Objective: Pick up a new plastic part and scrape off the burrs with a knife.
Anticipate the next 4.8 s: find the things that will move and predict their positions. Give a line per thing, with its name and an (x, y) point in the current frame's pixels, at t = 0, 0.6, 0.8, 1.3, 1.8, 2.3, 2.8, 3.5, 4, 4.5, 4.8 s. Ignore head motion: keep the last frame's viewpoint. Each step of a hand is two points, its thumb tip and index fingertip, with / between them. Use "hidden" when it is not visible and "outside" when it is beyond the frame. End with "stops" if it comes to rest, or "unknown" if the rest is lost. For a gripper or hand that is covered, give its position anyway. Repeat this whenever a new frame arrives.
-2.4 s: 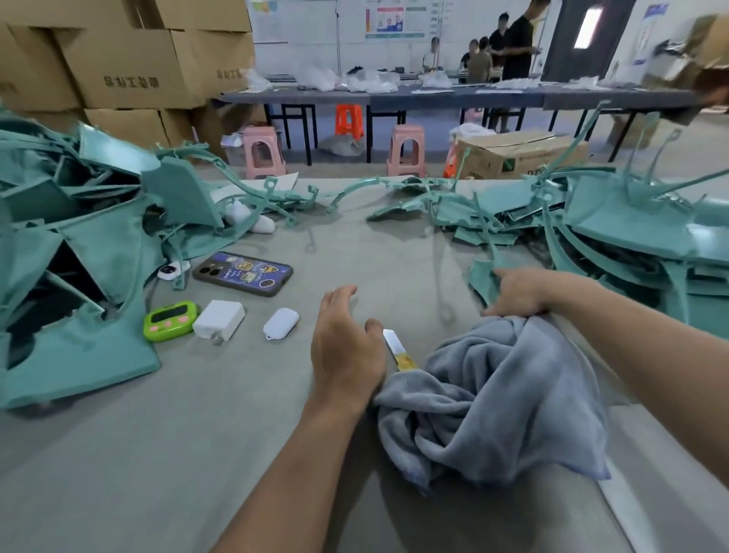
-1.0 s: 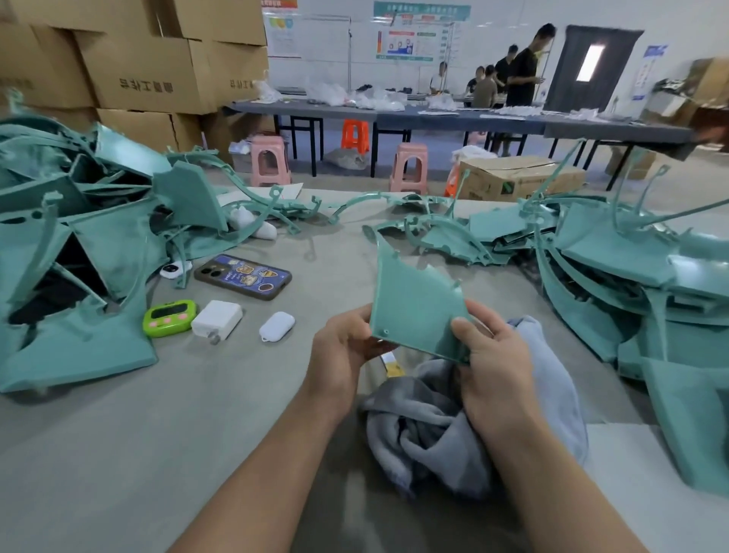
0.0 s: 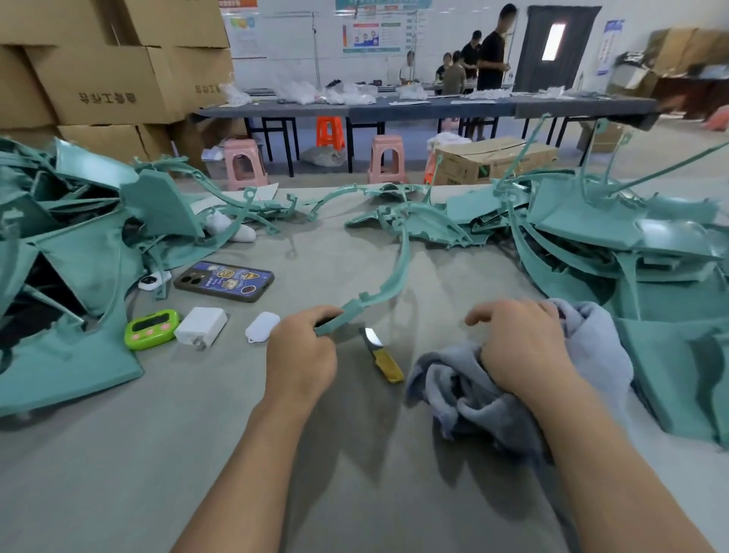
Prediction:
teal plastic part with curved arm: (364, 301) (361, 297) (358, 297) (359, 302) (366, 306) (371, 311) (354, 312) (354, 315) (350, 315) stops
knife with yellow handle: (383, 356) (384, 359) (383, 364) (424, 324) (415, 306) (452, 283) (455, 281) (450, 288) (452, 286) (484, 281) (449, 286)
grey-blue cloth: (524, 382) (544, 369) stops
left hand: (320, 340)/(351, 313) (340, 321)/(358, 315) (336, 320)/(353, 318) (327, 335)/(351, 313) (350, 322)/(357, 316) (355, 323)/(346, 338) (343, 326)/(343, 332) (343, 329)/(350, 321) (337, 330)/(346, 318) stops
right hand: (485, 341)/(465, 325) (414, 360)/(409, 353) (416, 362)/(408, 360) (437, 351)/(441, 349) (428, 326)/(420, 336) (462, 299)/(458, 318) (468, 298)/(458, 311) (459, 303)/(455, 315) (464, 307)/(456, 313) (485, 302)/(479, 310) (462, 300)/(457, 311)

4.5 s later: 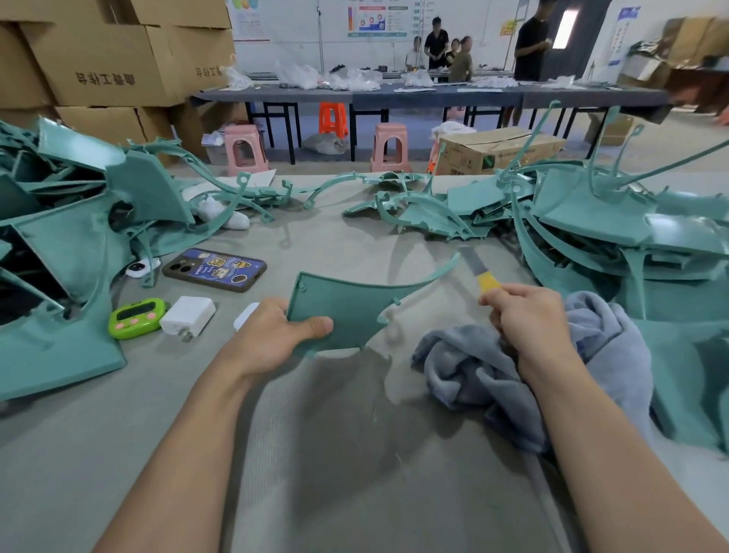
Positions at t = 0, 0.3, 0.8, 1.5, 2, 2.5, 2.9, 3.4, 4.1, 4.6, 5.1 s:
teal plastic part with curved arm: (339, 310) (338, 312) (338, 308) (327, 289) (347, 303) (354, 313) (341, 322) (364, 281) (329, 284) (335, 272) (343, 275)
knife with yellow handle: (483, 276) (446, 280) (463, 273) (406, 286) (456, 250) (441, 255) (496, 237) (494, 259) (413, 293) (407, 290) (420, 289)
left hand: (326, 324)/(337, 311) (323, 324)/(334, 310) (325, 321)/(333, 310) (307, 294)/(302, 306) (324, 315)/(334, 325) (337, 327)/(352, 322) (337, 340)/(354, 346) (299, 278)/(353, 303) (342, 309)/(343, 293) (337, 305)/(332, 300) (338, 301)/(331, 300)
right hand: (483, 298)/(476, 306) (459, 295)/(453, 307) (468, 296)/(465, 309) (423, 301)/(422, 315) (469, 271)/(464, 299) (446, 278)/(433, 285) (478, 264)/(465, 259) (477, 281)/(470, 283) (430, 305)/(438, 331) (422, 304)/(440, 334) (433, 303)/(441, 329)

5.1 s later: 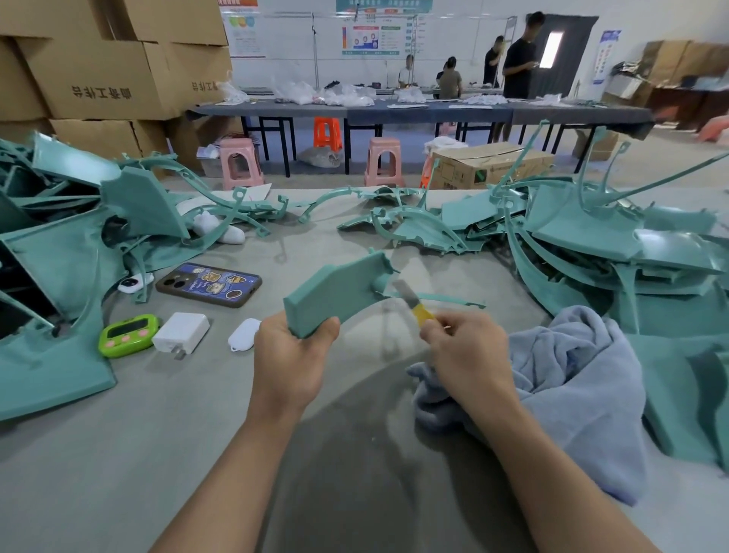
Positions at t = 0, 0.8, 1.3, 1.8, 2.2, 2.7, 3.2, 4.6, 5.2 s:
teal plastic part with curved arm: (339, 292) (336, 292) (338, 300) (332, 290) (324, 286) (317, 294) (317, 316) (346, 301) (347, 302)
knife with yellow handle: (416, 306) (446, 300) (421, 291) (414, 303) (460, 298) (483, 295) (477, 294) (413, 292) (406, 303)
left hand: (335, 318)/(328, 317) (334, 316)/(333, 309) (340, 312)/(342, 301) (337, 313)/(337, 289) (332, 313)/(330, 292) (329, 319)/(324, 303) (322, 332)/(304, 316) (339, 329)/(325, 339) (341, 330)/(324, 342)
right hand: (429, 320)/(438, 346) (456, 313)/(461, 345) (431, 314)/(441, 340) (435, 318)/(445, 353) (475, 313)/(475, 347) (499, 310)/(501, 343) (492, 306)/(498, 340) (419, 319)/(406, 338) (407, 334)/(397, 353)

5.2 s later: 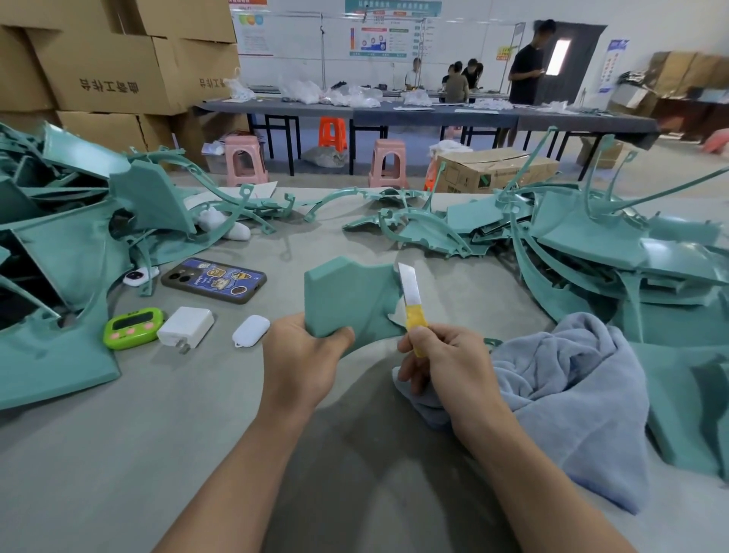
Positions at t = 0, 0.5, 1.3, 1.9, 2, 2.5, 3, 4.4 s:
teal plastic part with curved arm: (353, 302) (351, 303) (336, 301) (346, 300) (343, 301) (326, 322) (327, 336) (335, 344)
knife with yellow handle: (412, 304) (409, 309) (409, 302) (413, 309) (416, 305) (421, 305) (513, 268) (407, 331)
left hand: (346, 330)/(328, 341) (348, 332)/(331, 340) (340, 329)/(327, 325) (340, 328)/(326, 341) (341, 331)/(327, 339) (329, 334)/(318, 324) (311, 322)/(303, 317) (318, 335)/(301, 333)
right hand: (412, 335)/(402, 355) (410, 340)/(400, 359) (411, 332)/(399, 349) (418, 339)/(409, 357) (418, 337)/(410, 356) (437, 318)/(432, 316) (525, 284)/(513, 292) (430, 350)/(447, 367)

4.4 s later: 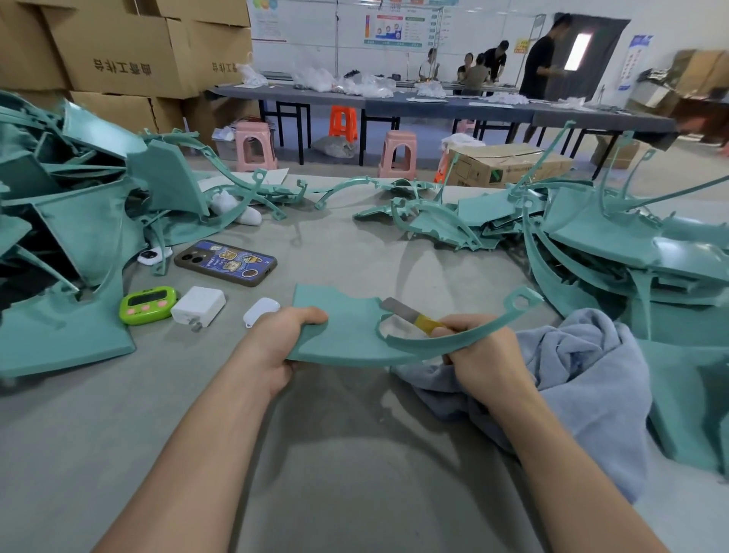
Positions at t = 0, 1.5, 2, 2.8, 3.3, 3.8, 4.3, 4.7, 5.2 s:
teal plastic part with curved arm: (344, 328) (367, 295) (361, 298) (370, 298) (381, 296) (375, 300) (380, 293) (374, 288) (371, 287)
knife with yellow handle: (416, 318) (421, 291) (405, 291) (431, 289) (384, 313) (429, 293) (390, 313) (372, 318) (385, 309)
left hand: (327, 318)/(312, 316) (349, 311)/(363, 311) (341, 309)/(358, 283) (342, 317)/(362, 287) (351, 318)/(368, 300) (348, 316)/(372, 285) (351, 314)/(372, 291) (350, 313)/(340, 334) (350, 314)/(334, 336)
right hand: (437, 338)/(454, 355) (438, 310)/(441, 343) (421, 312)/(430, 341) (438, 307)/(436, 334) (404, 328)/(428, 357) (443, 314)/(452, 346) (412, 329)/(432, 358) (394, 336)/(414, 359) (403, 323)/(424, 352)

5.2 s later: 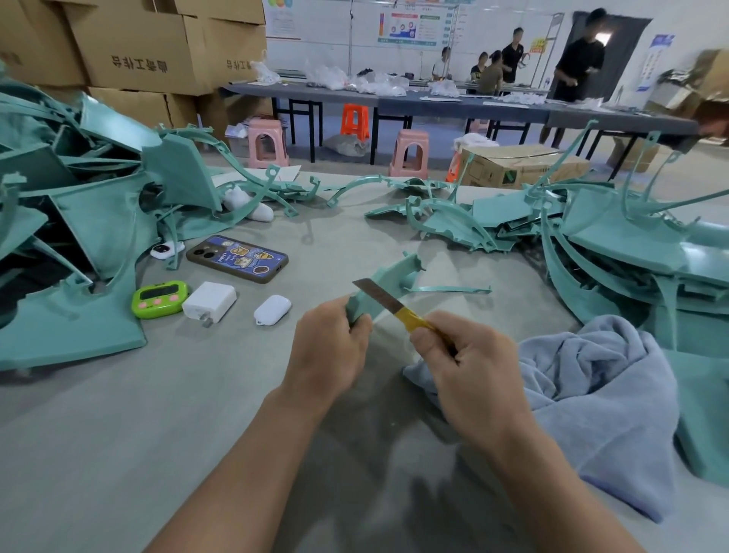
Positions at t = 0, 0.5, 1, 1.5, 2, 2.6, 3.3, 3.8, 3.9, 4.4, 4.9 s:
teal plastic part with curved arm: (385, 287) (383, 291) (381, 291) (384, 289) (362, 283) (435, 316) (433, 334) (388, 312) (370, 304) (370, 277) (364, 279)
knife with yellow handle: (400, 310) (423, 296) (403, 301) (390, 312) (443, 293) (499, 274) (484, 283) (473, 272) (425, 293) (366, 339) (357, 344)
left hand: (362, 314)/(346, 336) (360, 314)/(344, 336) (358, 313)/(342, 335) (360, 316)/(346, 337) (358, 304)/(359, 299) (354, 299)/(366, 292) (369, 302)/(395, 305) (356, 315)/(364, 316) (357, 320)/(363, 318) (361, 329)/(368, 315) (359, 328)/(363, 317)
right hand: (418, 326)/(439, 356) (433, 316)/(445, 350) (418, 323)/(436, 353) (406, 330)/(421, 357) (450, 316)/(438, 334) (481, 298)/(470, 304) (473, 302)/(463, 313) (469, 299)/(453, 310) (434, 317)/(427, 333) (384, 350)/(389, 370) (382, 353)/(379, 359)

